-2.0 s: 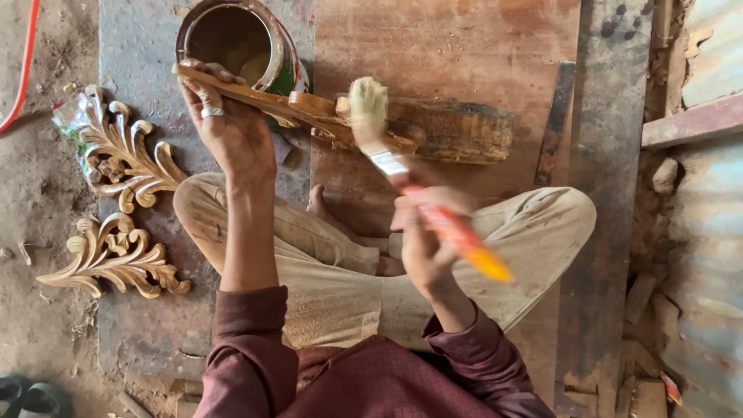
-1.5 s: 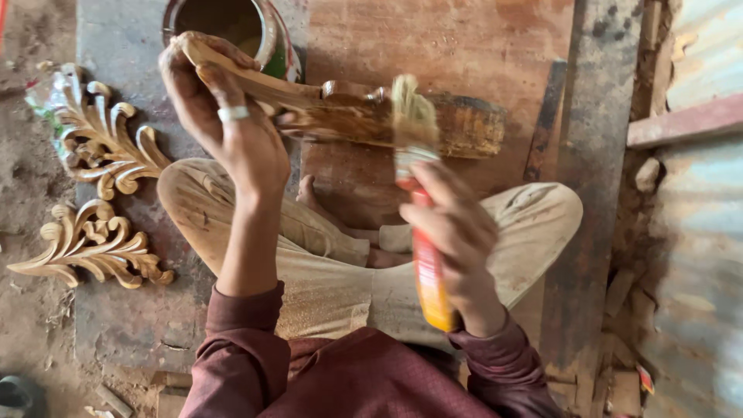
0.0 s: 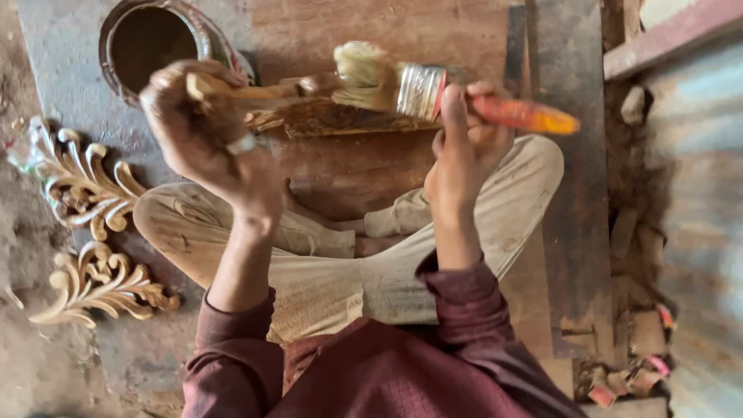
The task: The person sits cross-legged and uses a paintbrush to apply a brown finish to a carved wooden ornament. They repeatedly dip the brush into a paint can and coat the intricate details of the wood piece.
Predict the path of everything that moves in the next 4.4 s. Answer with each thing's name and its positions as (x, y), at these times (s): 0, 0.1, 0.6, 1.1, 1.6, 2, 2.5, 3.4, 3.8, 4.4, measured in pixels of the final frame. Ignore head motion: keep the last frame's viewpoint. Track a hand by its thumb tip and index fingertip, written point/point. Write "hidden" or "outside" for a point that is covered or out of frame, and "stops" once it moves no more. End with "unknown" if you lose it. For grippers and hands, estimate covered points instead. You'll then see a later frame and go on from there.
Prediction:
paintbrush with red and orange handle: (453, 100) (514, 110) (540, 155) (530, 180) (492, 167) (495, 153) (496, 175) (399, 120) (418, 131) (401, 129)
carved wooden leaf ornament: (290, 98) (278, 99) (253, 98) (235, 111) (228, 95) (297, 104) (271, 119) (282, 114) (299, 114) (267, 130)
left hand: (209, 96)/(188, 74) (165, 86)/(153, 68) (118, 91)/(87, 62) (107, 108)/(79, 72) (125, 120)/(88, 67) (152, 99)/(150, 81) (167, 112)/(147, 100) (247, 131)/(237, 118) (252, 123)/(240, 118) (187, 141)/(184, 136)
right hand: (475, 106)/(496, 100) (504, 103)/(521, 105) (483, 134)/(510, 141) (493, 173)/(517, 174) (445, 137)/(463, 140) (481, 143)/(494, 146) (495, 165)/(503, 177) (388, 126)/(396, 124) (398, 115)/(404, 116) (395, 128)/(404, 125)

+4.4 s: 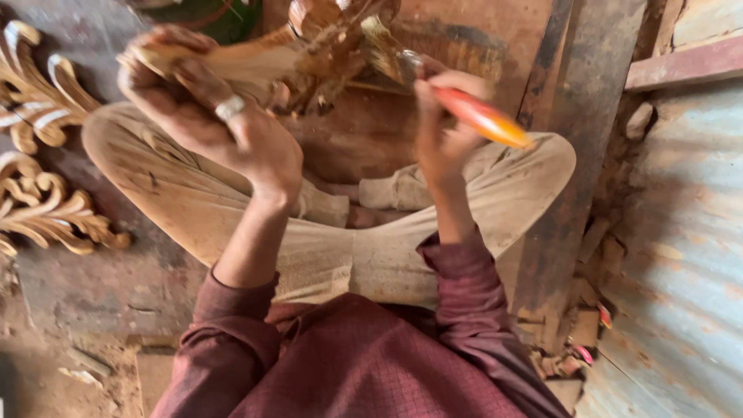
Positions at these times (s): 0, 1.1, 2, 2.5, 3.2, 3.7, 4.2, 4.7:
paintbrush with red and orange handle: (439, 91) (342, 230) (516, 134) (573, 126) (637, 155) (639, 155) (649, 151) (649, 183)
carved wooden leaf ornament: (290, 64) (287, 47) (364, 45) (382, 43) (426, 122) (408, 50) (413, 56) (272, 6)
left hand: (181, 60)/(178, 51) (181, 89)/(186, 72) (273, 126)/(271, 118) (364, 165)/(372, 167) (341, 152)/(344, 133) (343, 150)/(347, 142) (360, 160)/(361, 158) (296, 201)/(331, 209)
right hand: (432, 89)/(444, 88) (363, 182)/(373, 184) (500, 133)/(513, 129) (542, 114)/(565, 121) (648, 157)/(673, 166) (658, 163)/(680, 169) (672, 152)/(687, 168) (680, 187)/(671, 200)

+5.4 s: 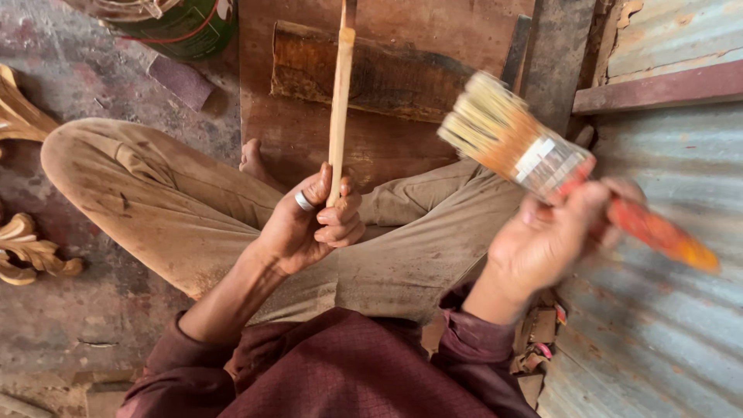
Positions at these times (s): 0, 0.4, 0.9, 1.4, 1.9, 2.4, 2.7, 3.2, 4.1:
paintbrush with red and orange handle: (577, 182) (397, 179) (475, 106) (524, 129) (520, 153) (505, 189) (512, 186) (481, 293) (535, 15)
carved wooden leaf ornament: (345, 64) (353, 58) (360, 69) (349, 90) (358, 92) (357, 85) (352, 80) (349, 83) (357, 91)
left hand: (319, 170)/(341, 197) (324, 179)/(342, 207) (327, 174)/(344, 208) (322, 170)/(341, 204) (326, 160)/(350, 200) (331, 147)/(366, 186) (338, 142)/(365, 187) (336, 133)/(364, 175) (355, 149)/(376, 197)
right hand: (599, 203)/(601, 199) (409, 207)/(425, 215) (498, 114)/(511, 116) (513, 122)/(516, 114) (509, 136)/(512, 143) (545, 175)/(541, 190) (526, 194)/(540, 206) (529, 260)/(557, 244) (562, 25)/(584, 20)

